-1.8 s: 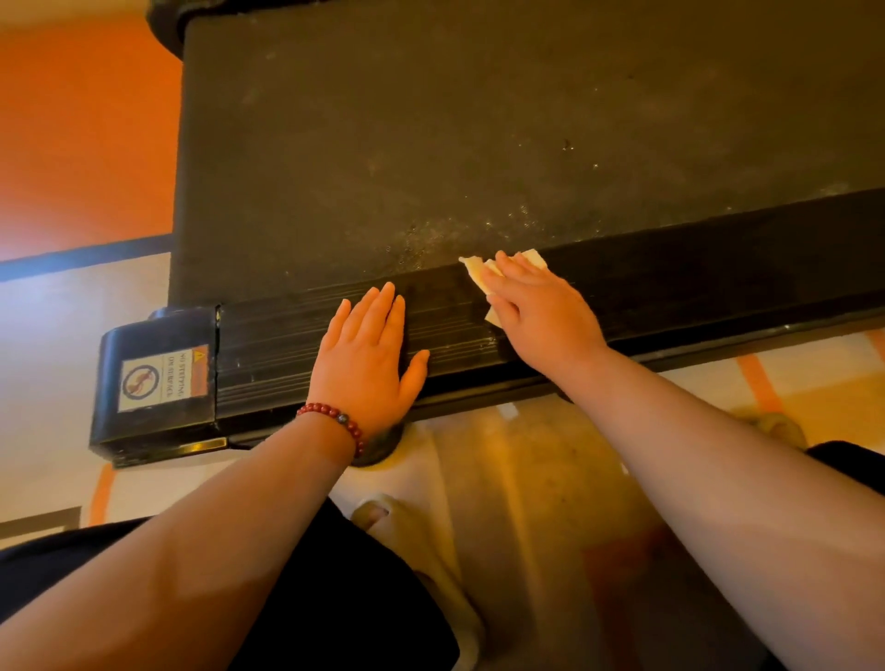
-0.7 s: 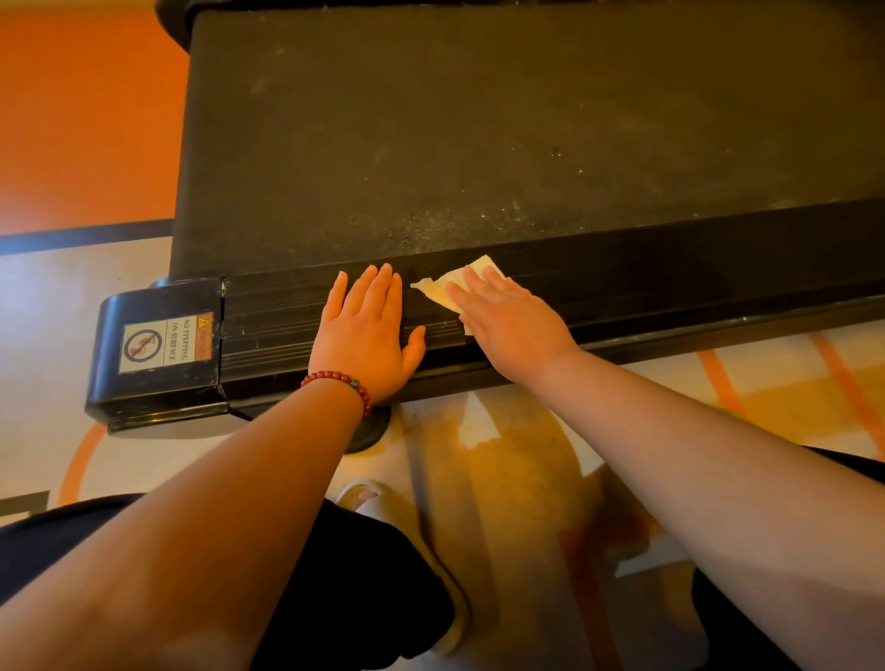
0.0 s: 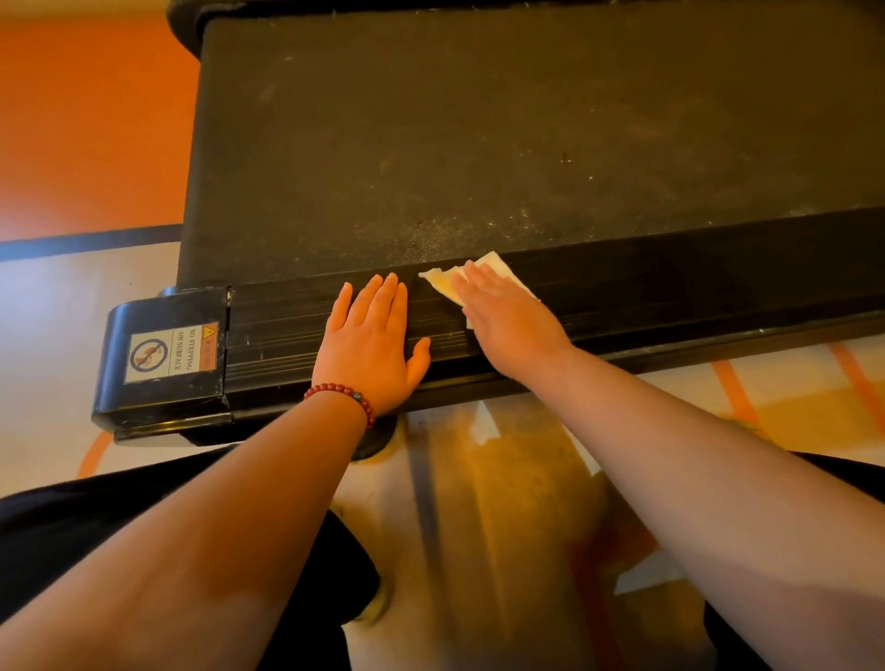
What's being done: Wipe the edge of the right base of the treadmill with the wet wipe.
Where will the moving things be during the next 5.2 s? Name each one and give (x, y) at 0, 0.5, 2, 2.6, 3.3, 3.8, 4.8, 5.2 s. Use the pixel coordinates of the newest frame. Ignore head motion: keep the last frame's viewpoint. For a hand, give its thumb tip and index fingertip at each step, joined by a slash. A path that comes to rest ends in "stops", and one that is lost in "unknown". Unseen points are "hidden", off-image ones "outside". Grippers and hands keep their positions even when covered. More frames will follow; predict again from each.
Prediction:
white wet wipe: (473, 281) (471, 290) (538, 301) (463, 319) (532, 304) (509, 307) (432, 285) (433, 273)
left hand: (428, 332)/(402, 277) (427, 333)/(402, 279) (427, 332)/(402, 277) (411, 337)/(381, 279) (393, 335)/(367, 280) stops
right hand: (473, 312)/(451, 263) (477, 319)/(452, 272) (515, 318)/(516, 279) (451, 345)/(440, 303) (515, 321)/(515, 280) (489, 322)/(491, 281) (430, 309)/(413, 270) (427, 293)/(414, 257)

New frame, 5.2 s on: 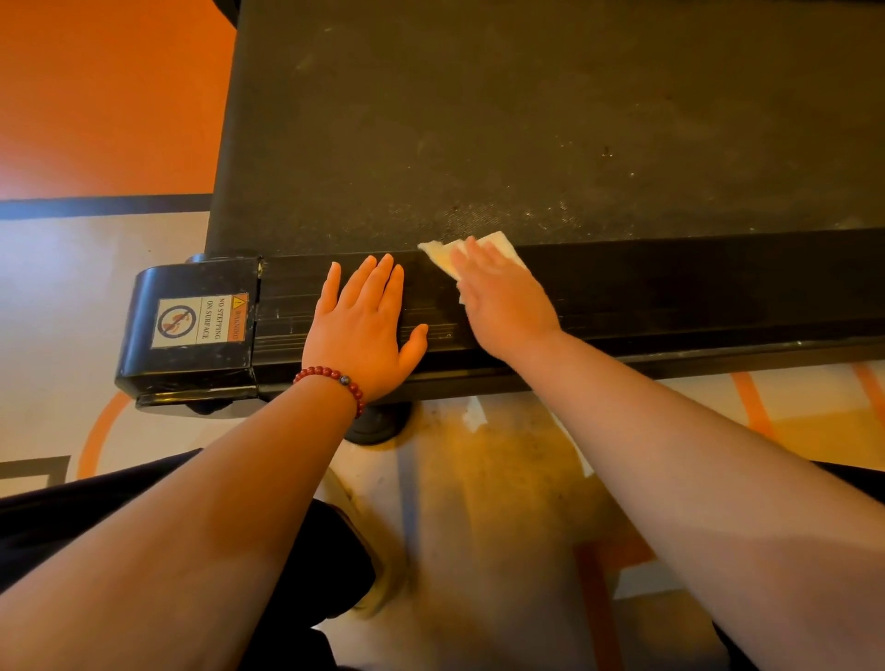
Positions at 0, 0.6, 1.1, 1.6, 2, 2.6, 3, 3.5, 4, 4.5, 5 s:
white wet wipe: (472, 259) (464, 289) (456, 309) (463, 324) (542, 309) (525, 302) (453, 272) (472, 259) (393, 274) (398, 268) (447, 268)
left hand: (426, 318)/(398, 260) (423, 319)/(398, 257) (394, 318)/(368, 263) (391, 319)/(367, 265) (393, 318)/(369, 263) (394, 318)/(369, 264) (386, 308)/(365, 255) (361, 310)/(336, 252) (361, 310)/(336, 252) (358, 309)/(334, 253) (351, 309)/(331, 254)
right hand: (464, 279)/(453, 241) (459, 316)/(443, 274) (448, 333)/(434, 289) (445, 350)/(437, 305) (514, 324)/(519, 285) (493, 317)/(500, 276) (428, 289)/(429, 246) (444, 271)/(449, 234) (380, 298)/(369, 257) (392, 290)/(382, 249) (433, 287)/(432, 246)

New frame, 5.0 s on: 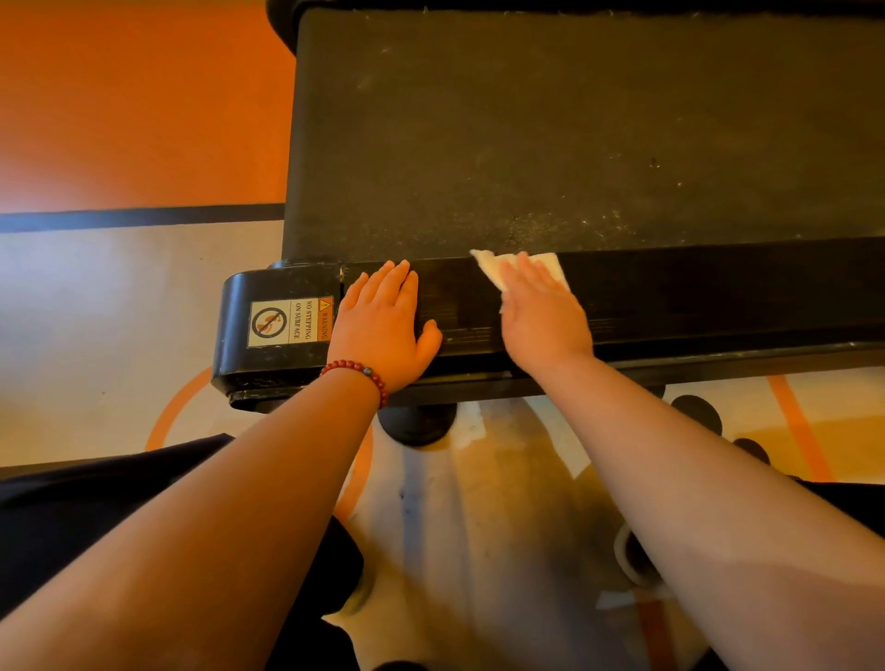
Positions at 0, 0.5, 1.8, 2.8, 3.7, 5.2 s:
white wet wipe: (521, 273) (537, 302) (473, 322) (413, 321) (429, 328) (405, 287)
left hand: (435, 311)/(414, 259) (425, 333)/(396, 277) (370, 347)/(348, 291) (340, 349)/(316, 293) (323, 348)/(310, 294) (325, 349)/(310, 295)
right hand: (509, 290)/(505, 252) (511, 314)/(518, 276) (447, 353)/(455, 302) (386, 365)/(391, 306) (399, 376)/(406, 308) (375, 322)/(382, 272)

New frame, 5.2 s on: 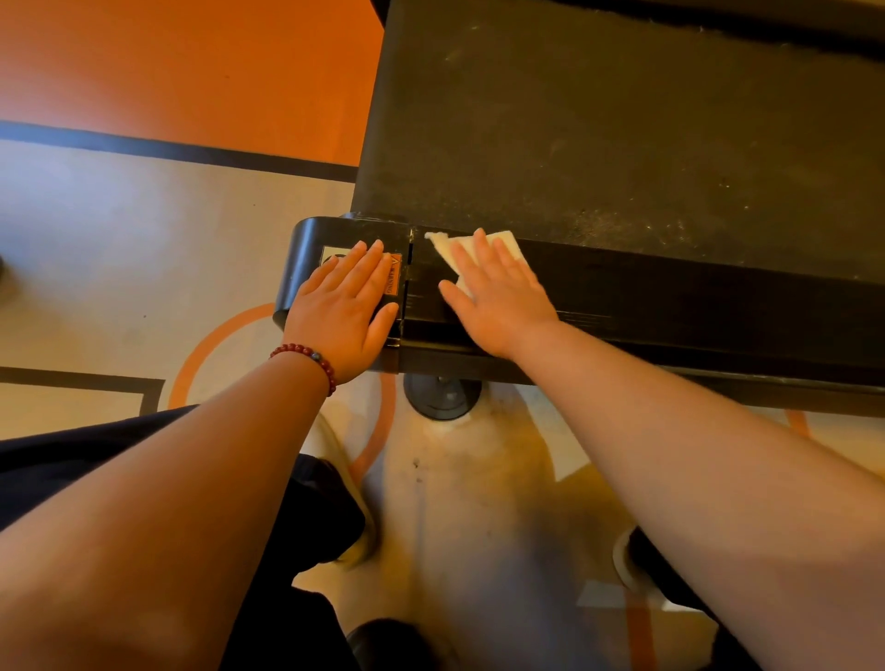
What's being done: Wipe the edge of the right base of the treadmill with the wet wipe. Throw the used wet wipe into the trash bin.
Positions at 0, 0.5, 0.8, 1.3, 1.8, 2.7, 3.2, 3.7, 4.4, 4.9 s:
white wet wipe: (476, 256) (453, 234) (509, 244) (531, 257) (491, 288) (468, 327) (448, 317) (382, 260) (100, 192) outside
left hand: (395, 300)/(384, 248) (400, 298)/(385, 248) (421, 286)/(403, 234) (421, 285)/(403, 234) (421, 285)/(403, 233) (431, 297)/(419, 241) (407, 316)/(394, 263) (367, 252)/(349, 226) outside outside
right hand: (443, 284)/(454, 239) (430, 258)/(436, 219) (474, 263)/(484, 224) (484, 271)/(504, 232) (471, 304)/(499, 253) (493, 345)/(472, 288) (478, 350)/(462, 300) (413, 276)/(390, 237) (143, 186)/(120, 163) outside

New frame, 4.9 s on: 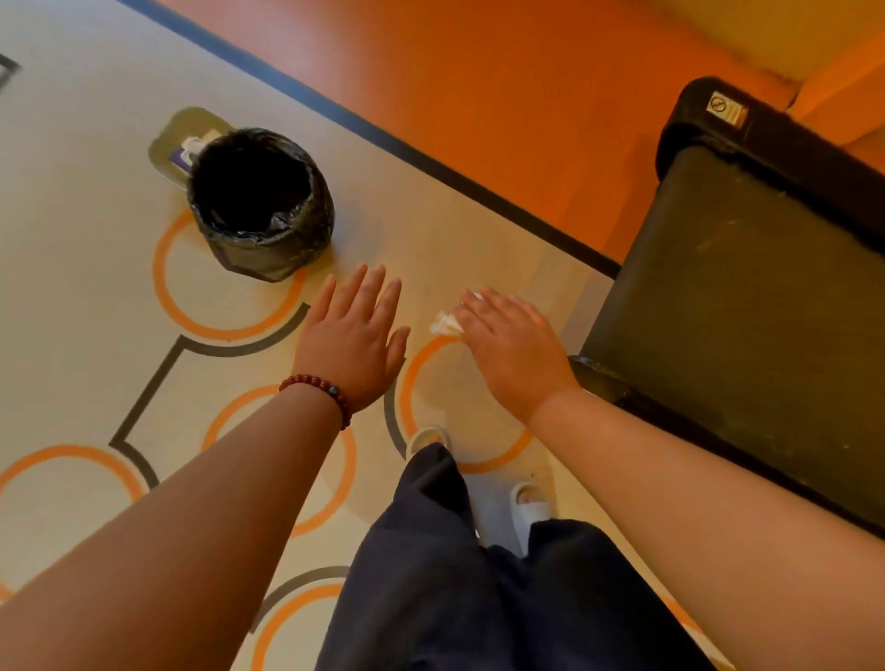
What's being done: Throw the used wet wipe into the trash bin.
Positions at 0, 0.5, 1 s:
white wet wipe: (447, 325) (396, 206) (259, 93)
left hand: (407, 320)/(395, 267) (342, 182)/(326, 129) (204, 47)/(192, 2)
right hand: (483, 344)/(464, 305) (428, 227)/(408, 182) (293, 100)/(271, 71)

